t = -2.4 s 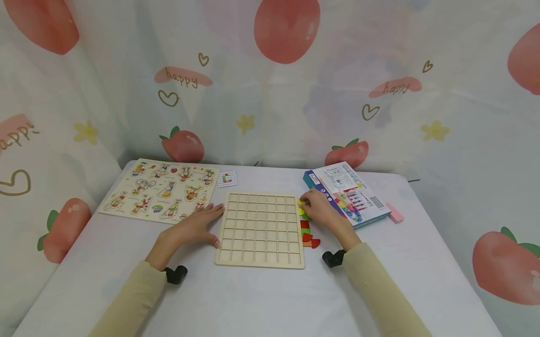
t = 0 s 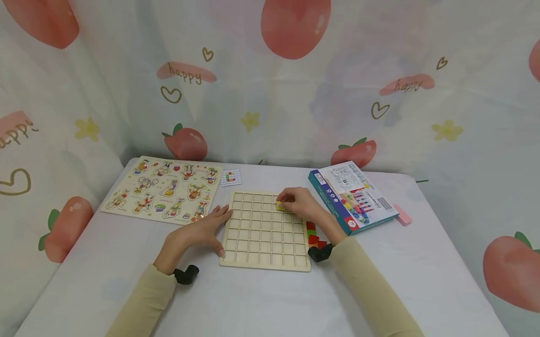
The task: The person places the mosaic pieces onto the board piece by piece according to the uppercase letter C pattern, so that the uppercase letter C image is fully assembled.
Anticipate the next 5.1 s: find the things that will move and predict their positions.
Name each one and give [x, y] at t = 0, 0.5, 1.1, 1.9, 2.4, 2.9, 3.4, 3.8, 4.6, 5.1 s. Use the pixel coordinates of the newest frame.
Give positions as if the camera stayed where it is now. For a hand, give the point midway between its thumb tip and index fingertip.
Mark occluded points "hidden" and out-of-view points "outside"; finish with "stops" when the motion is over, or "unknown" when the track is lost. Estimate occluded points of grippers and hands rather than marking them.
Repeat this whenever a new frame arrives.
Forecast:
right hand: [287, 203] [285, 204] [289, 204] [310, 214] [317, 222] [317, 224] [318, 225] [318, 226] [318, 222] [310, 213]

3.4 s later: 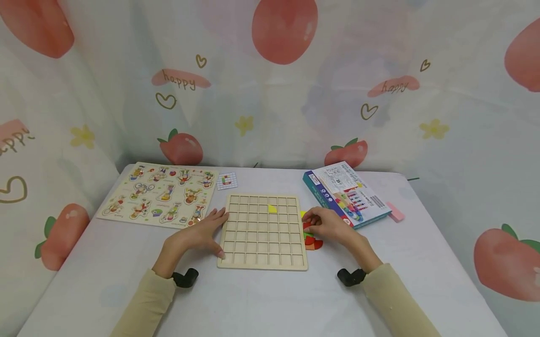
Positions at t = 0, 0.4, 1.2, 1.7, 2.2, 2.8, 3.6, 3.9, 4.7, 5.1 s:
red square mosaic piece: [307, 226] [307, 226] [308, 226] [298, 219] [283, 211] [271, 207] [263, 208] stops
right hand: [313, 224] [313, 225] [313, 221] [306, 212] [294, 207] [283, 205] [274, 207] [274, 209] [291, 205] [304, 208]

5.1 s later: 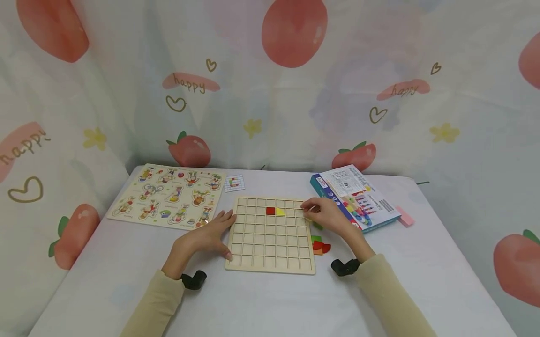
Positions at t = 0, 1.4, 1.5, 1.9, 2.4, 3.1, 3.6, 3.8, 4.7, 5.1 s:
yellow quarter-circle mosaic piece: hidden [312, 218] [312, 217] [308, 212] [297, 213] [282, 211] [268, 208] [262, 209] stops
right hand: [311, 211] [319, 217] [320, 217] [316, 212] [306, 211] [289, 210] [277, 205] [272, 205] [271, 207] [281, 203]

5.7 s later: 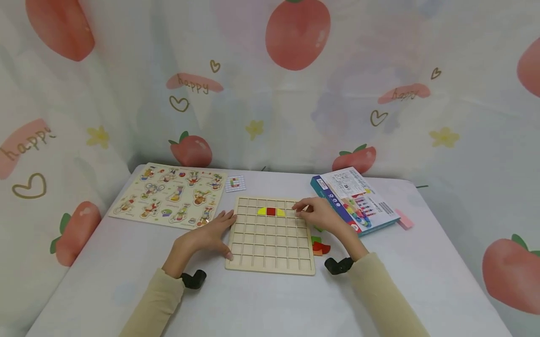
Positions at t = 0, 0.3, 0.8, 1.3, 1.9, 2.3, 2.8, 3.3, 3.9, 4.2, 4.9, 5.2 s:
green square mosaic piece: [319, 227] [319, 227] [318, 225] [318, 226] [315, 224] [306, 220] [291, 217] [280, 215] [266, 216] [262, 218] stops
right hand: [304, 212] [314, 216] [325, 221] [325, 223] [324, 218] [315, 216] [302, 215] [291, 214] [277, 216] [273, 217] [272, 219] [282, 215]

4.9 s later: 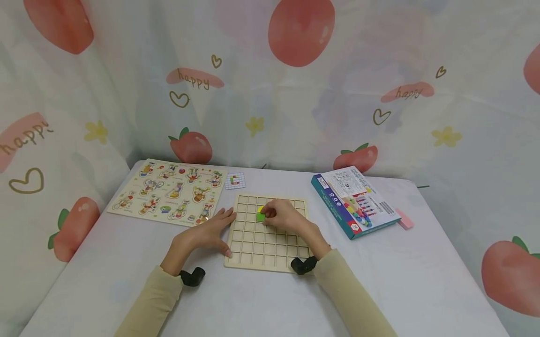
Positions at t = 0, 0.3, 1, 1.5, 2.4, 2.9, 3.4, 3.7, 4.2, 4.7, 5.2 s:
green square mosaic piece: [316, 238] [316, 238] [316, 238] [316, 238] [316, 238] [315, 232] [313, 223] [308, 219] [300, 218] [291, 217] [279, 222]
right hand: [272, 217] [282, 214] [310, 216] [320, 227] [323, 237] [323, 232] [320, 220] [317, 216] [310, 214] [302, 217] [289, 222]

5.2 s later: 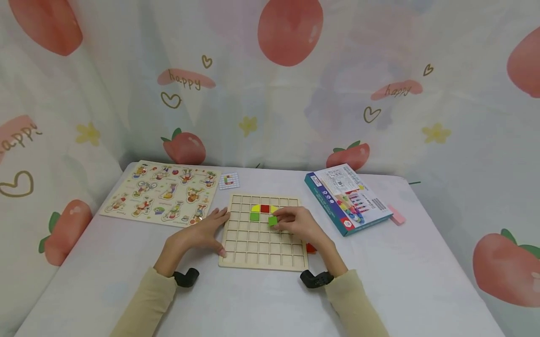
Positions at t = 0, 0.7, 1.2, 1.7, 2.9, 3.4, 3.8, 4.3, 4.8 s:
green square mosaic piece: [273, 221] [255, 223] stops
red quarter-circle mosaic piece: [319, 245] [319, 245] [319, 245] [319, 245] hidden [316, 245] [313, 243] [304, 237] [288, 232]
right hand: [283, 221] [266, 223] [264, 226] [269, 224] [316, 239] [318, 244] [318, 245] [310, 238] [294, 233]

